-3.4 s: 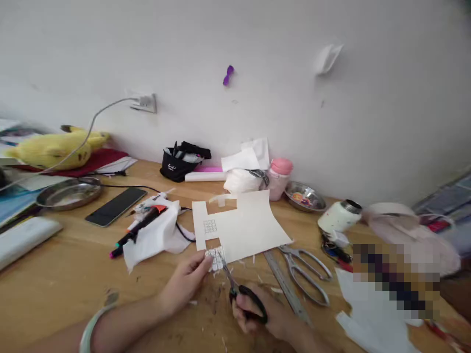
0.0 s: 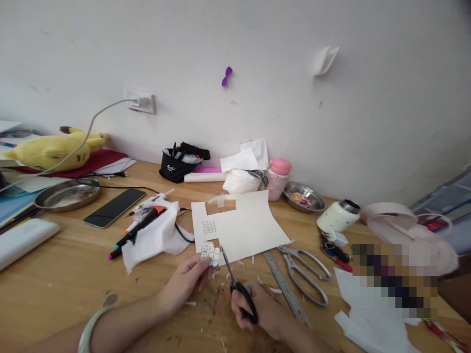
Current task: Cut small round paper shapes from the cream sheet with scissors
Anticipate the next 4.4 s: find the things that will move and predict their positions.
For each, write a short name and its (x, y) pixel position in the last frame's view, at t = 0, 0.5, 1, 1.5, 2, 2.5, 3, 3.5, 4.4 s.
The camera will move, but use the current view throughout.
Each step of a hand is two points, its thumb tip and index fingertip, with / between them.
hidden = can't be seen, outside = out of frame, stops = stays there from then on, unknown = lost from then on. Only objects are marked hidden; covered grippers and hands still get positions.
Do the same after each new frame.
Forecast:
black-handled scissors: (234, 281) (234, 288) (235, 281) (237, 278) (232, 286) (229, 290) (231, 285) (231, 290) (232, 291)
small paper piece with drawn circles: (210, 254) (212, 258) (210, 251) (210, 256) (215, 304) stops
left hand: (213, 254)/(211, 276) (213, 261)/(222, 273) (212, 254)/(223, 256) (213, 257)/(215, 269) (218, 262)/(220, 263) (216, 262)/(214, 266) (218, 262)/(210, 272) (217, 262)/(210, 269) (215, 254)/(214, 259)
right hand: (226, 293)/(240, 318) (234, 303)/(245, 325) (243, 286)/(240, 307) (232, 284)/(236, 308) (225, 301)/(239, 311) (230, 306)/(235, 310) (233, 304)/(238, 302) (224, 310)/(241, 317) (223, 309)/(243, 321)

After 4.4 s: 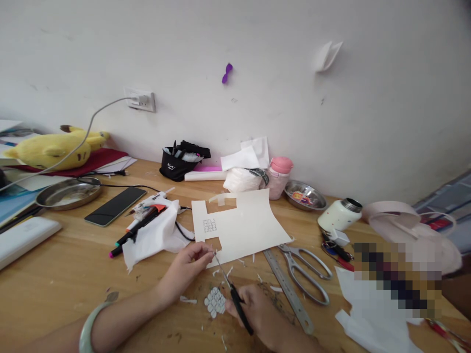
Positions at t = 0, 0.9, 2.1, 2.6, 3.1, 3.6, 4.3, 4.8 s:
black-handled scissors: (233, 289) (231, 295) (232, 286) (230, 287) (229, 292) (250, 268) (249, 269) (236, 280)
small paper piece with drawn circles: (215, 302) (215, 302) (215, 302) (215, 302) (215, 302) (217, 298) (215, 302) (210, 255)
tiny round paper cutout: (214, 252) (214, 264) (217, 264) (216, 261) (212, 260) hidden hidden hidden
left hand: (215, 253)/(214, 258) (216, 272)/(205, 276) (215, 265)/(219, 267) (217, 264)/(216, 267) (218, 266)/(209, 272) (221, 318)/(221, 289) (217, 308)/(214, 297) (213, 257)/(214, 249)
right hand: (223, 307)/(243, 319) (231, 302)/(237, 323) (234, 307)/(240, 307) (229, 309)/(239, 314) (224, 315)/(236, 320) (249, 279)/(240, 293) (246, 274)/(241, 288) (237, 295)/(235, 305)

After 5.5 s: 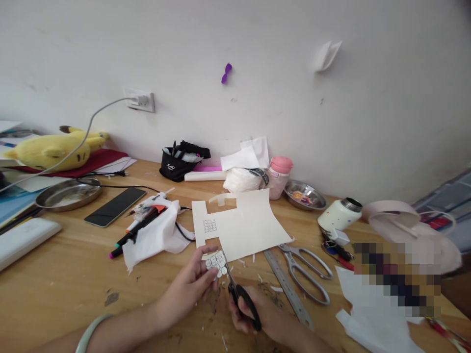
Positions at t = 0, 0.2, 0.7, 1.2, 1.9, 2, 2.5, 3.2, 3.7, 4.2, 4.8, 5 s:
left hand: (221, 264)/(219, 251) (221, 265)/(219, 252) (222, 263)/(220, 251) (219, 261)/(217, 248) (214, 256)/(214, 245) (214, 255)/(213, 244) (214, 251)/(209, 262) (219, 265)/(211, 282) (220, 266)/(208, 281) (220, 266)/(214, 283) (220, 264)/(217, 281) (219, 262)/(213, 279)
right hand: (235, 296)/(236, 313) (235, 301)/(237, 313) (237, 297)/(240, 314) (237, 295)/(241, 312) (234, 297)/(241, 312) (234, 298)/(241, 311) (237, 296)/(242, 309) (241, 291)/(242, 311) (245, 292)/(242, 312) (245, 289)/(240, 315) (240, 289)/(239, 314) (240, 289)/(240, 315)

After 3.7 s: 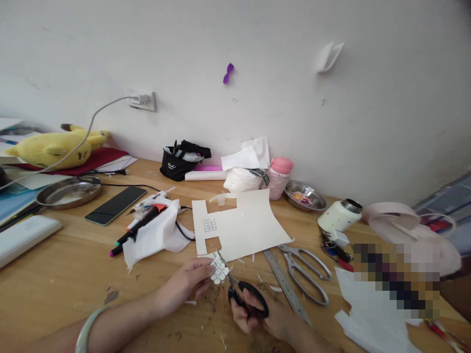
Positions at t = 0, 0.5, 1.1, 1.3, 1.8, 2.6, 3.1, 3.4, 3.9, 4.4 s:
right hand: (244, 292)/(241, 311) (244, 288)/(239, 314) (240, 288)/(238, 313) stops

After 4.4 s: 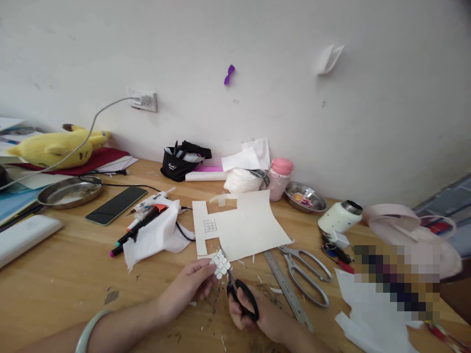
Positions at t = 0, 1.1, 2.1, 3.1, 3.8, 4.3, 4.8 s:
small paper piece with drawn circles: (221, 264) (216, 267) (209, 259) (208, 268) (213, 268) (213, 268) (216, 276)
left hand: (220, 261)/(213, 282) (217, 262)/(207, 280) (208, 247)/(202, 268) (218, 260)/(209, 275) (217, 260)/(211, 278) (217, 259)/(211, 278) (223, 269)/(211, 292)
right hand: (237, 288)/(237, 312) (239, 292)/(241, 314) (234, 294)/(239, 315) (228, 302)/(243, 316) (239, 298)/(242, 317) (238, 301)/(243, 319) (241, 298)/(242, 320)

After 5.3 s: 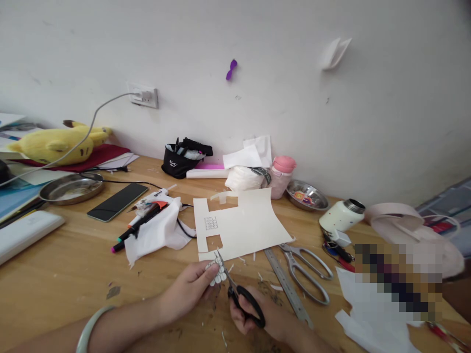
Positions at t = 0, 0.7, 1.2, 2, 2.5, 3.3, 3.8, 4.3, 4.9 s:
black-handled scissors: (233, 287) (233, 286) (235, 287) (233, 286) (233, 285) (246, 270) (244, 272) (243, 273) (236, 284)
small paper piece with drawn circles: (216, 272) (218, 271) (215, 265) (216, 267) (217, 268) (223, 286) (225, 296) (225, 283) (212, 258)
left hand: (223, 263)/(212, 288) (223, 264)/(213, 291) (218, 258)/(211, 286) (220, 261)/(213, 288) (222, 262)/(214, 292) (233, 287)/(224, 299) (231, 289)/(219, 298) (233, 291)/(232, 303) (216, 257)/(213, 268)
right hand: (239, 298)/(242, 317) (236, 296)/(242, 315) (239, 296)/(242, 317) (237, 297)/(240, 317) (237, 296)/(240, 313) (229, 290)/(238, 292) (226, 293)/(232, 294) (224, 291)/(234, 294) (239, 296)/(247, 315)

